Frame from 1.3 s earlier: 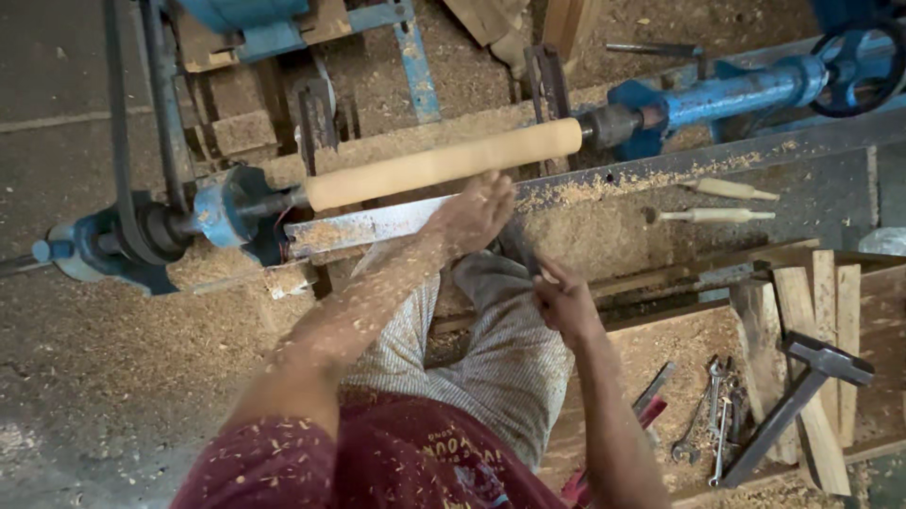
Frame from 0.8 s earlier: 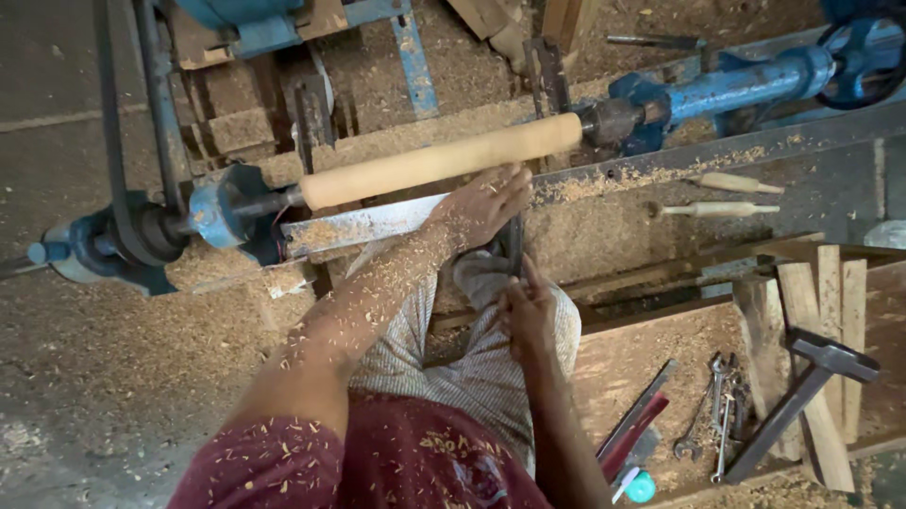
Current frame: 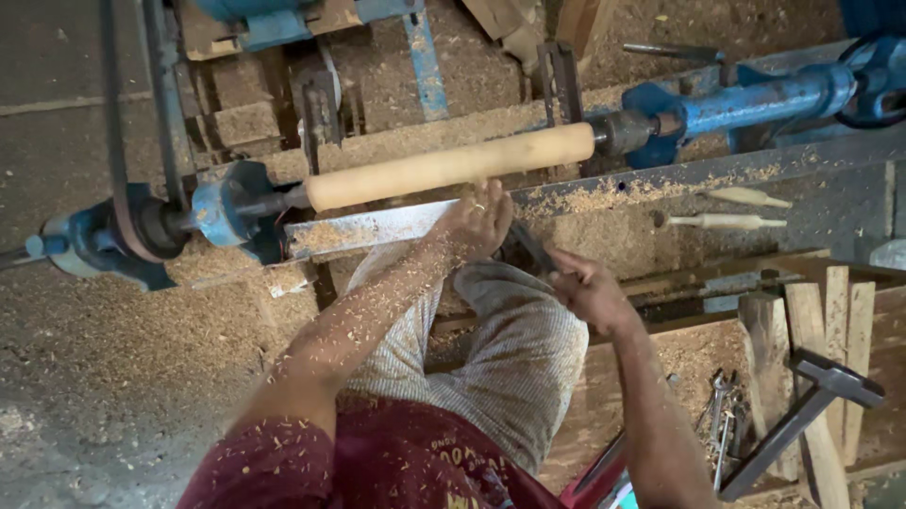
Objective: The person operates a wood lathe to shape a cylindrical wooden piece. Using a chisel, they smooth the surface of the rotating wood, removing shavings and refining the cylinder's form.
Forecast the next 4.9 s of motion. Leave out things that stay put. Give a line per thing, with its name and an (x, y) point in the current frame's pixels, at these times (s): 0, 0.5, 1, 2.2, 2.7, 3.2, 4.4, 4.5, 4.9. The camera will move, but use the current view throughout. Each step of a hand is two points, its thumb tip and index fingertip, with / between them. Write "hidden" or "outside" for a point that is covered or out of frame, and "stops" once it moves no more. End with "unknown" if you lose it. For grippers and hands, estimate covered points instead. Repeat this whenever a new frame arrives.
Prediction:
long dark metal chisel: (529, 245) (520, 247) (520, 237) (538, 231) (542, 244) (536, 231) (562, 229) (566, 226) (568, 223)
left hand: (505, 214)/(502, 192) (503, 215)/(520, 186) (518, 205)/(541, 178) (509, 207)/(511, 189) (534, 210)/(546, 187) (539, 193)/(556, 172) (556, 185)/(573, 165) (562, 188)/(576, 168) (561, 183)/(579, 162)
right hand: (553, 281)/(545, 249) (525, 286)/(528, 261) (514, 278)/(527, 251) (559, 262)/(550, 236) (548, 273)/(550, 247) (531, 262)/(542, 239) (564, 259)/(567, 234) stops

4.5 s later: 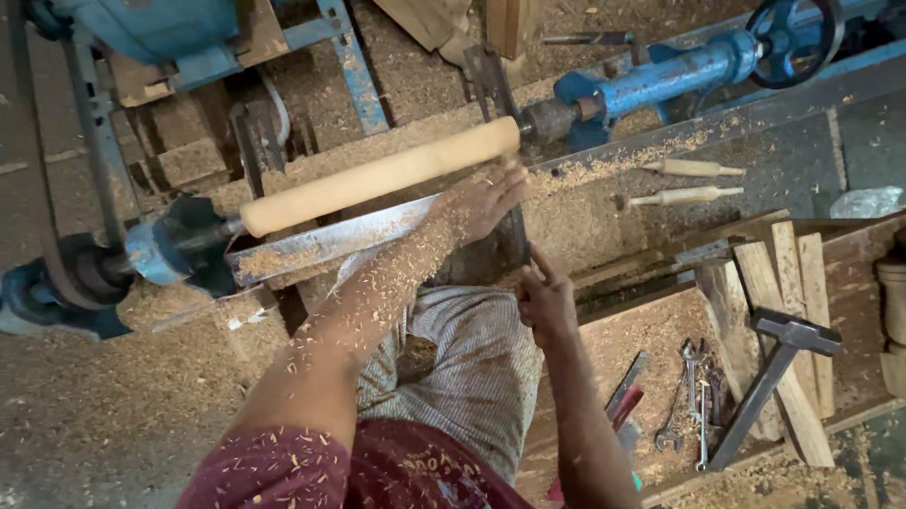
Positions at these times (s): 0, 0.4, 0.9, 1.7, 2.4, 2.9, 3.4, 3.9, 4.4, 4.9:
long dark metal chisel: (520, 238) (522, 234) (531, 234) (528, 225) (511, 235) (512, 237) (507, 243) (506, 247) (495, 238) (498, 250)
left hand: (510, 201)/(522, 179) (511, 195)/(526, 173) (506, 204)/(520, 180) (509, 193)/(521, 165) (485, 208)/(487, 188) (493, 206)/(505, 179) (479, 213)/(490, 189) (488, 215)/(492, 188) (494, 195)/(504, 173) (467, 222)/(473, 197)
right hand: (521, 269)/(523, 243) (523, 265)/(525, 240) (538, 265)/(538, 237) (531, 262)/(530, 234) (532, 270)/(524, 247) (516, 269)/(512, 241) (519, 278)/(518, 249) (515, 280)/(513, 253) (494, 272)/(502, 245) (513, 281)/(507, 253)

